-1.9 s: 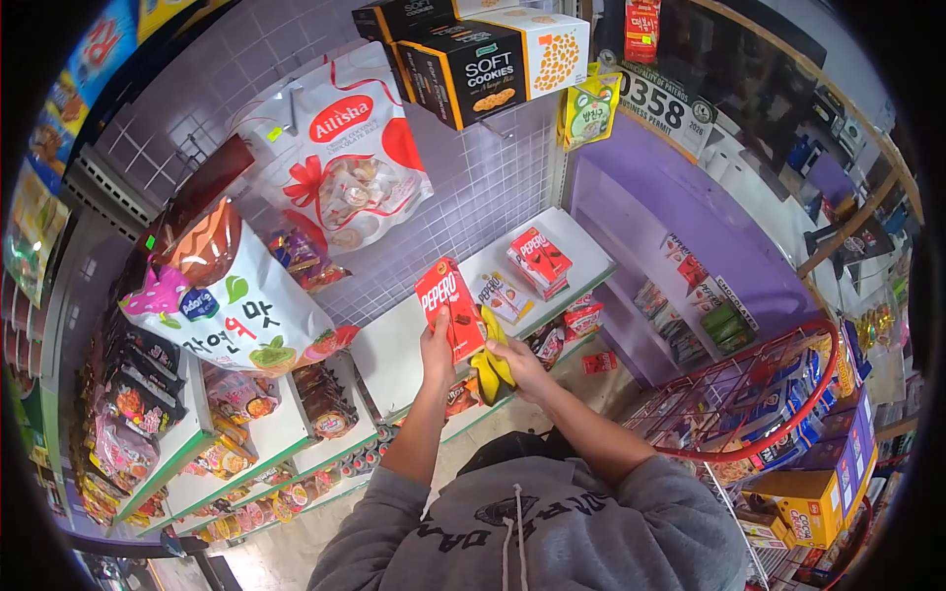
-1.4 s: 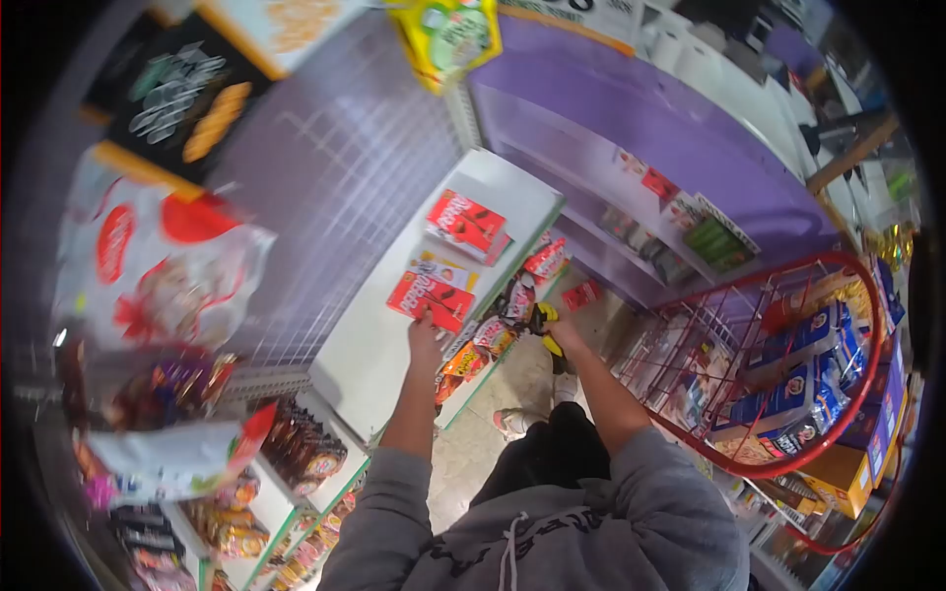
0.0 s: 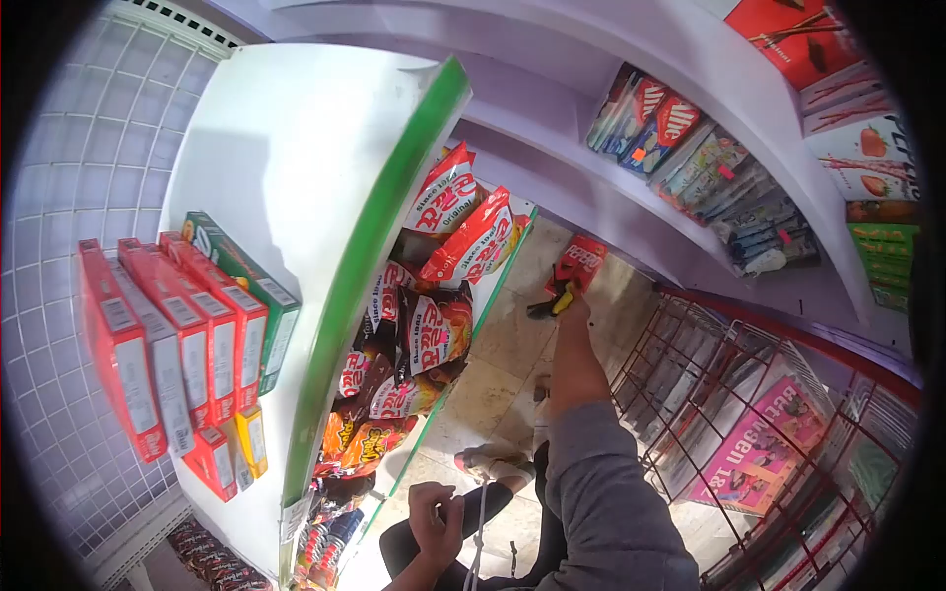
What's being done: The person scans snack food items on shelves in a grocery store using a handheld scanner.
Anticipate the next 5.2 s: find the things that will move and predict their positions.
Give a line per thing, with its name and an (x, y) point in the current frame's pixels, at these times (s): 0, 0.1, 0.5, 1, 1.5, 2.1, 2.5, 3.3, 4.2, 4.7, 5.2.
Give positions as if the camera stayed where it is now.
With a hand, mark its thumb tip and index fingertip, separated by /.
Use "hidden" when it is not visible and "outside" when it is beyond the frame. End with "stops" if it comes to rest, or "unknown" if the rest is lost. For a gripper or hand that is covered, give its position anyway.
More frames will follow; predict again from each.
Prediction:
yellow and gray cleaning cloth: (553, 304) (557, 305) (565, 414) hidden hidden hidden hidden hidden hidden hidden hidden
red Pepero box: (578, 266) (578, 267) (611, 306) hidden hidden hidden hidden hidden (153, 435) stops
left hand: (456, 502)/(448, 491) (460, 510)/(453, 504) outside unknown
right hand: (573, 282)/(569, 284) (576, 282)/(573, 286) (607, 375)/(602, 367) unknown

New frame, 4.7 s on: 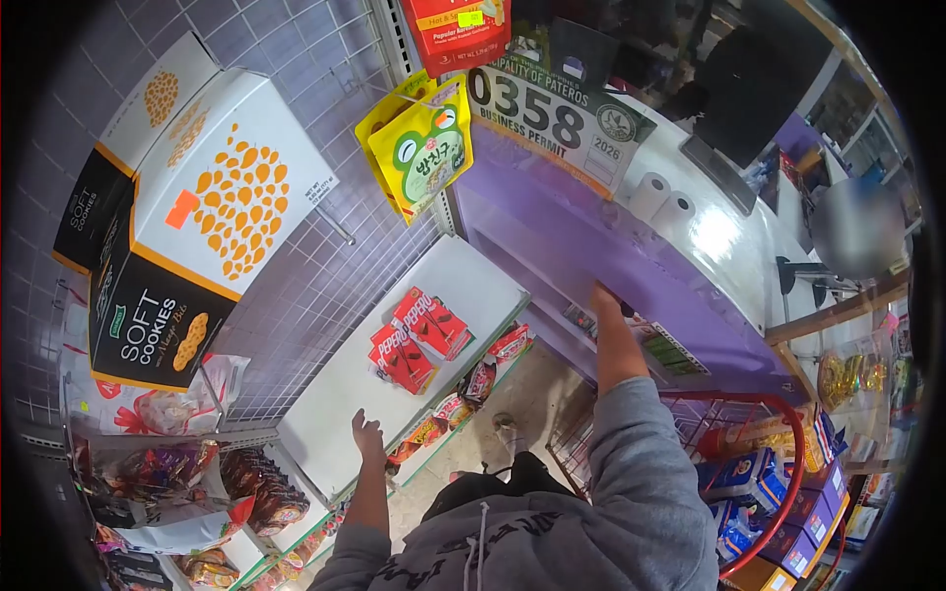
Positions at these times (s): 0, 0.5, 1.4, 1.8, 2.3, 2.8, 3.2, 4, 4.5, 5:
yellow and gray cleaning cloth: (567, 321) (554, 303) (283, 544) (266, 557) (281, 476) (346, 504) (434, 453) hidden hidden (549, 315)
white strawberry Pepero box: hidden (533, 292) (282, 513) (270, 535) (303, 563) (296, 509) (354, 412) (399, 364) stops
red Pepero box: hidden hidden hidden hidden hidden hidden hidden hidden (614, 294) (535, 319)
left hand: (378, 424)/(360, 410) (390, 421)/(379, 402) (280, 511)/(292, 488) (273, 528)/(279, 507) (308, 551)/(302, 522) (293, 486)/(303, 471) (351, 406)/(355, 403) (387, 376)/(363, 369) (365, 412)/(344, 403) (373, 413)/(355, 396)
right hand: (593, 275)/(603, 266) (562, 308)/(563, 292) (310, 557)/(270, 535) (298, 574)/(263, 557) (265, 471)/(273, 450) (336, 493)/(330, 486) (426, 447)/(417, 432) (610, 303)/(615, 294) (619, 288)/(624, 280) (557, 316)/(555, 297)

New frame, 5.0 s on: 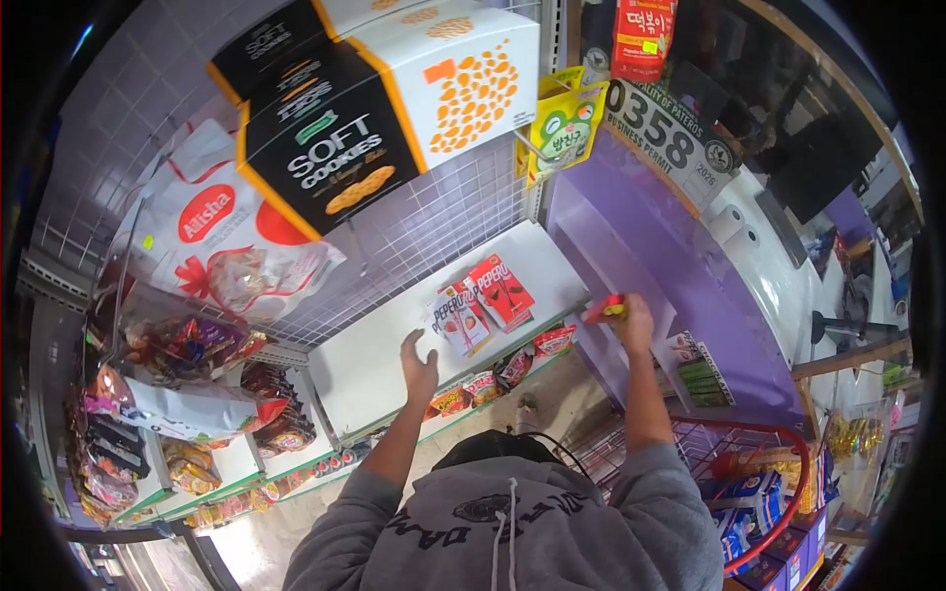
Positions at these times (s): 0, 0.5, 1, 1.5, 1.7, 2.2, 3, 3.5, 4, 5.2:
yellow and gray cleaning cloth: (615, 309) (431, 350) (299, 368) (332, 373) (358, 375) (459, 377) (660, 353) (681, 346) (632, 331) (305, 452)
red Pepero box: (602, 310) (424, 378) (362, 408) (341, 421) (349, 410) (414, 357) (457, 319) stops
white strawberry Pepero box: hidden hidden hidden hidden hidden hidden hidden hidden (615, 339) (332, 406)
left hand: (433, 353)/(421, 332) (402, 386)/(426, 364) (321, 408)/(360, 388) (332, 444)/(342, 407) (330, 413)/(337, 400) (408, 372)/(410, 365) (449, 329)/(442, 317) (444, 353)/(433, 341) (456, 354)/(457, 339) (312, 430)/(341, 411)
right hand: (622, 312)/(624, 294) (418, 351)/(421, 310) (314, 393)/(291, 354) (321, 365)/(324, 343) (342, 371)/(347, 345) (450, 362)/(461, 352) (664, 345)/(674, 347) (685, 352)/(686, 350) (634, 337)/(643, 327) (315, 448)/(284, 425)

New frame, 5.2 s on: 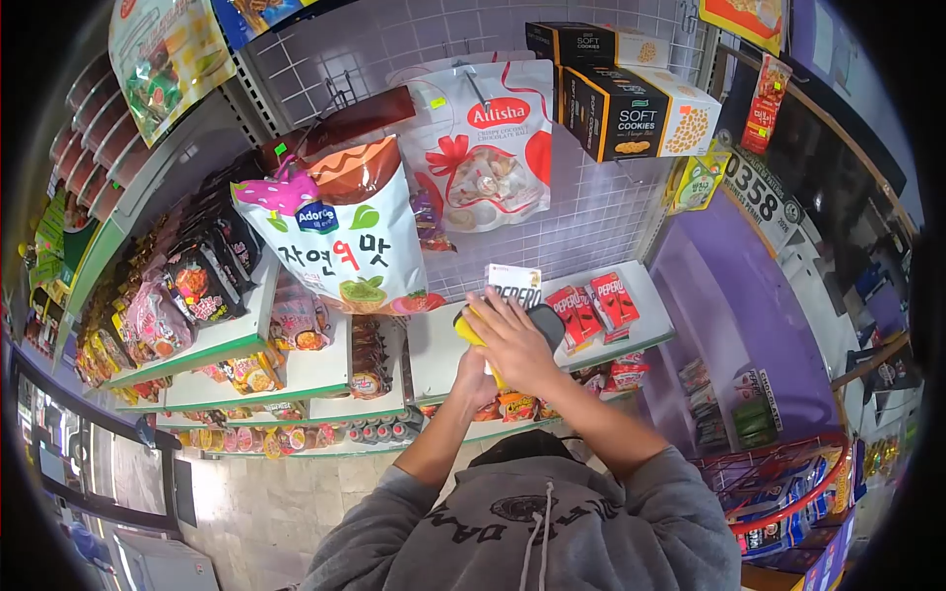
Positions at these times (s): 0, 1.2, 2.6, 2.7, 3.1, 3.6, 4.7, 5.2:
yellow and gray cleaning cloth: (485, 331) (581, 362) (739, 384) (741, 379) (711, 331) (617, 282) (602, 336) (708, 376)
white strawberry Pepero box: (513, 307) (542, 305) (580, 306) stops
white strawberry Pepero box: hidden hidden hidden hidden (688, 334) (588, 305) (575, 306) (615, 301)
left hand: (478, 328)/(507, 322) (541, 306)/(535, 320) (566, 311)/(555, 295) (568, 311)/(558, 294) (612, 320)/(613, 304) (585, 325)/(587, 293) (582, 334)/(578, 328) (618, 313)/(608, 300)
right hand: (494, 331)/(482, 296) (571, 347)/(563, 339) (744, 386)/(744, 385) (746, 382)/(747, 381) (714, 336)/(718, 331) (610, 281)/(624, 250) (607, 316)/(607, 319) (718, 365)/(721, 368)

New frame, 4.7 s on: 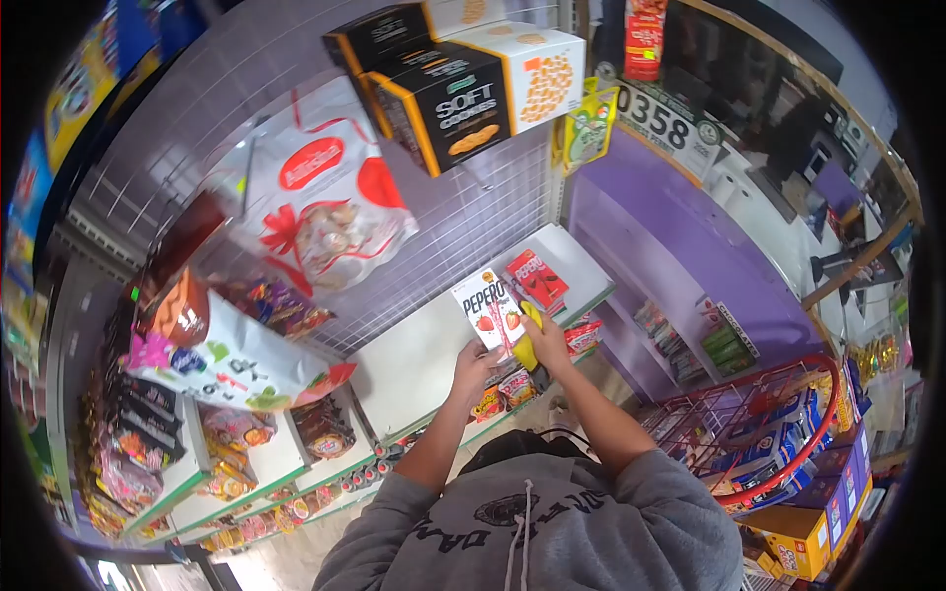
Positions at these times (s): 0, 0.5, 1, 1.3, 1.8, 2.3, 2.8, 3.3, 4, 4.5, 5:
yellow and gray cleaning cloth: (526, 338) (662, 327) (655, 319) (651, 313) (640, 301) (438, 400) (416, 411) (490, 358) (613, 350) (713, 338) (682, 329)
white strawberry Pepero box: (489, 313) (535, 283) stops
white strawberry Pepero box: hidden hidden hidden hidden (592, 315) (460, 334) (436, 363) (456, 369) (502, 307) (508, 303) (500, 295)
left hand: (502, 348)/(497, 339) (542, 297)/(528, 285) (541, 303)/(527, 290) (542, 300)/(527, 279) (562, 314)/(562, 293) (424, 355)/(455, 336) (415, 385)/(431, 363) (447, 370)/(454, 362) (486, 309)/(483, 307) (489, 308)/(471, 305) (466, 326)/(449, 317)
right hand: (524, 318)/(527, 316) (669, 313)/(674, 313) (702, 319)/(709, 319) (701, 313)/(705, 313) (625, 296)/(617, 278) (446, 408)/(420, 373) (412, 408)/(408, 356) (475, 335)/(469, 336) (611, 324)/(614, 328) (715, 341)/(724, 332) (705, 321)/(712, 318)

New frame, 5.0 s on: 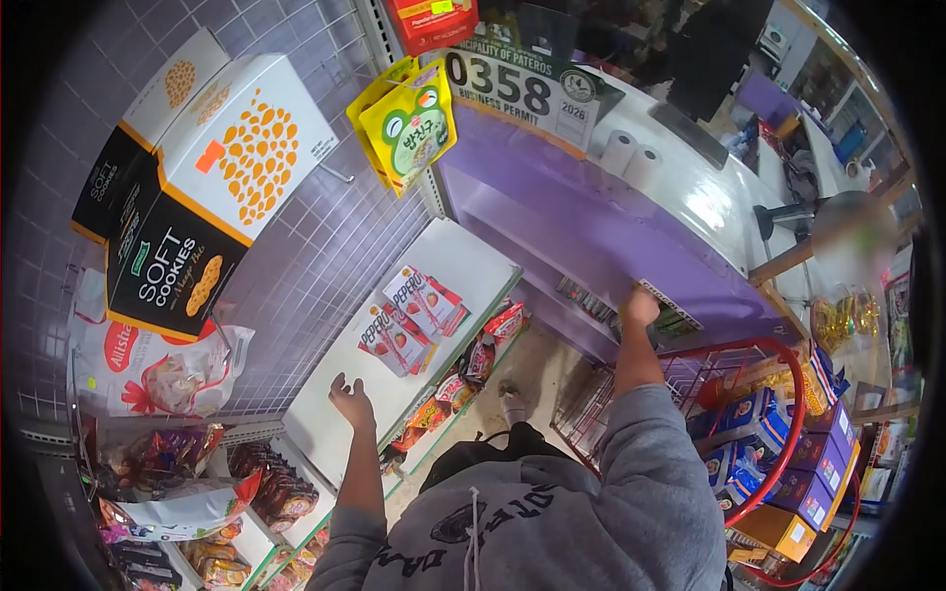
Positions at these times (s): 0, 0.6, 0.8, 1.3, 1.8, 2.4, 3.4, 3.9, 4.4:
yellow and gray cleaning cloth: (596, 332) (475, 370) (425, 423) (285, 522) (286, 503) (344, 445) (334, 412) (337, 414) (340, 419)
green and pink snack box: (665, 310) (396, 380) (344, 428) (315, 456) (297, 495) (301, 483) (317, 486) (323, 485) (333, 488)
left hand: (359, 381)/(340, 375) (367, 425)/(355, 389) (331, 468)/(322, 429) (315, 502)/(297, 473) (326, 522)/(287, 495) (323, 527)/(322, 535) (315, 538)/(271, 537) (321, 535)/(278, 535) (338, 527)/(278, 532)
right hand: (631, 294)/(639, 288) (443, 352)/(451, 334) (384, 404)/(391, 381) (297, 528)/(267, 508) (288, 509)/(268, 483) (328, 435)/(308, 413) (332, 422)/(324, 406) stops

